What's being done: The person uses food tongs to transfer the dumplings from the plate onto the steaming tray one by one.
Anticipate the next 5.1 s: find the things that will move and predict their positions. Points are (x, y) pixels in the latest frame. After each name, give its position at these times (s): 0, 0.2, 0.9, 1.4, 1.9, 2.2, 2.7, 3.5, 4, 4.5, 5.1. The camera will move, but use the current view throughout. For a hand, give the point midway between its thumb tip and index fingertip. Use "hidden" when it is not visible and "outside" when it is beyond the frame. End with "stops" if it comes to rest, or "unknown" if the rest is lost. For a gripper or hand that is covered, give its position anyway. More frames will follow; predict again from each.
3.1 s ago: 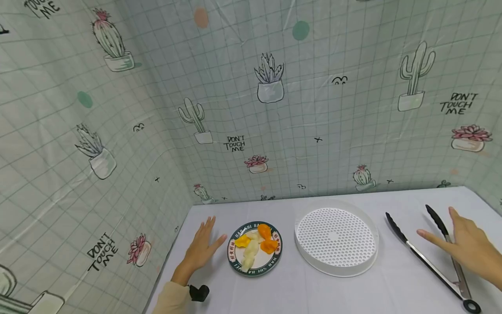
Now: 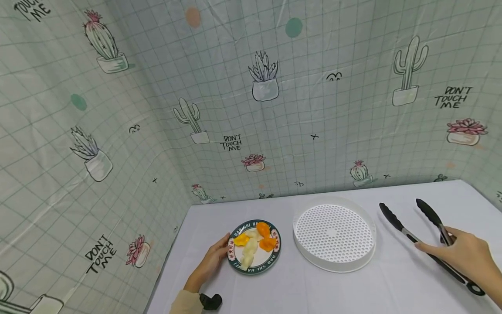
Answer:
black and silver food tongs: (427, 247) (422, 245) (396, 242) (369, 246) (336, 255) (313, 266) (288, 278) (276, 280) stops
right hand: (430, 236) (427, 232) (398, 228) (370, 232) (335, 242) (312, 253) (288, 267) (276, 272) stops

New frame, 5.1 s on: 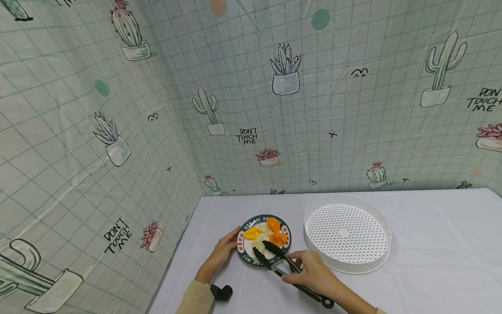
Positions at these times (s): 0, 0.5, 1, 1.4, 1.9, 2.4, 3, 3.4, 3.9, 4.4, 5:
black and silver food tongs: (286, 274) (285, 278) (286, 277) (294, 273) (322, 258) (347, 245) (351, 239) (351, 237) (353, 234) (344, 237) (317, 255)
pale white dumpling: (260, 249) (260, 249) (259, 248) (266, 241) (290, 222) (317, 211) (326, 211) stops
right hand: (285, 266) (284, 269) (284, 268) (292, 264) (318, 248) (343, 236) (348, 233) (350, 231) (353, 226) (341, 228) (314, 246)

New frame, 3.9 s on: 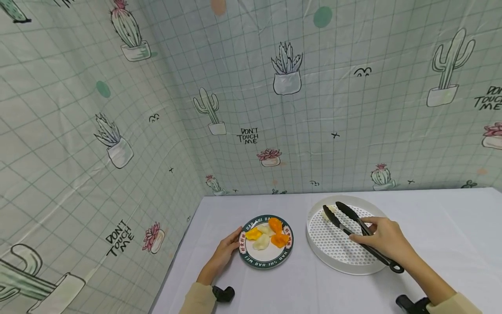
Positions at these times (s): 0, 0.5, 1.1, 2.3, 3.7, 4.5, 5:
black and silver food tongs: (356, 235) (346, 239) (319, 257) (306, 264) (321, 259) (351, 252) (354, 255)
orange dumpling: (280, 240) (280, 240) (280, 240) (279, 240) (288, 231) (314, 221) (320, 229)
right hand: (356, 228) (343, 229) (316, 247) (302, 254) (315, 248) (344, 242) (349, 246)

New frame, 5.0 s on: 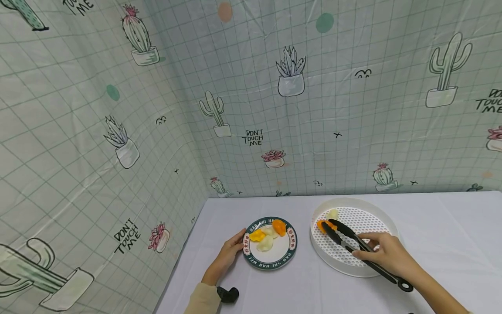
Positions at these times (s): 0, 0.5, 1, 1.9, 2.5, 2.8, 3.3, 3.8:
black and silver food tongs: (360, 251) (359, 252) (360, 252) (317, 263) (297, 268) (292, 270) (289, 271) (287, 271)
right hand: (354, 243) (354, 244) (354, 242) (313, 254) (296, 260) (292, 261) (287, 260) (286, 262)

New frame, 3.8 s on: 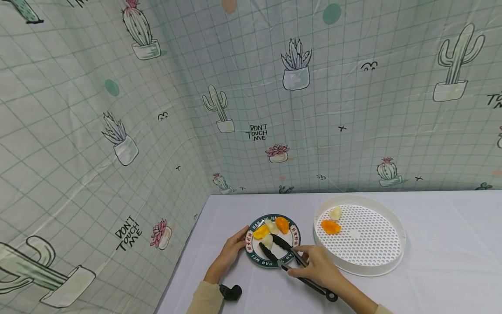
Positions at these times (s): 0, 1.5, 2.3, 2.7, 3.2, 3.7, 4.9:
black and silver food tongs: (293, 268) (292, 270) (305, 262) (322, 256) (349, 255) (364, 263) (372, 268)
pale white dumpling: (267, 241) (267, 243) (277, 234) (290, 225) (315, 219) (328, 226) (335, 241)
right hand: (291, 259) (289, 260) (302, 253) (318, 246) (343, 242) (357, 249) (365, 257)

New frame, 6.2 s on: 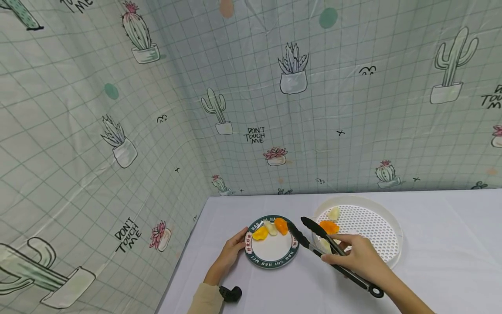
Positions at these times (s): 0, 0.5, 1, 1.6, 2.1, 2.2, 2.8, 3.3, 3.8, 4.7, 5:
black and silver food tongs: (328, 256) (309, 252) (301, 248) (299, 247) (300, 247) (301, 248) (304, 248) (319, 245) (348, 242) (378, 237) (381, 237)
orange dumpling: (281, 226) (281, 226) (281, 226) (282, 221) (282, 221) (282, 222) (284, 221) (295, 214) (321, 208) (353, 209) (355, 210)
right hand: (326, 245) (306, 243) (301, 239) (299, 237) (299, 238) (300, 238) (303, 238) (317, 234) (344, 230) (375, 228) (378, 228)

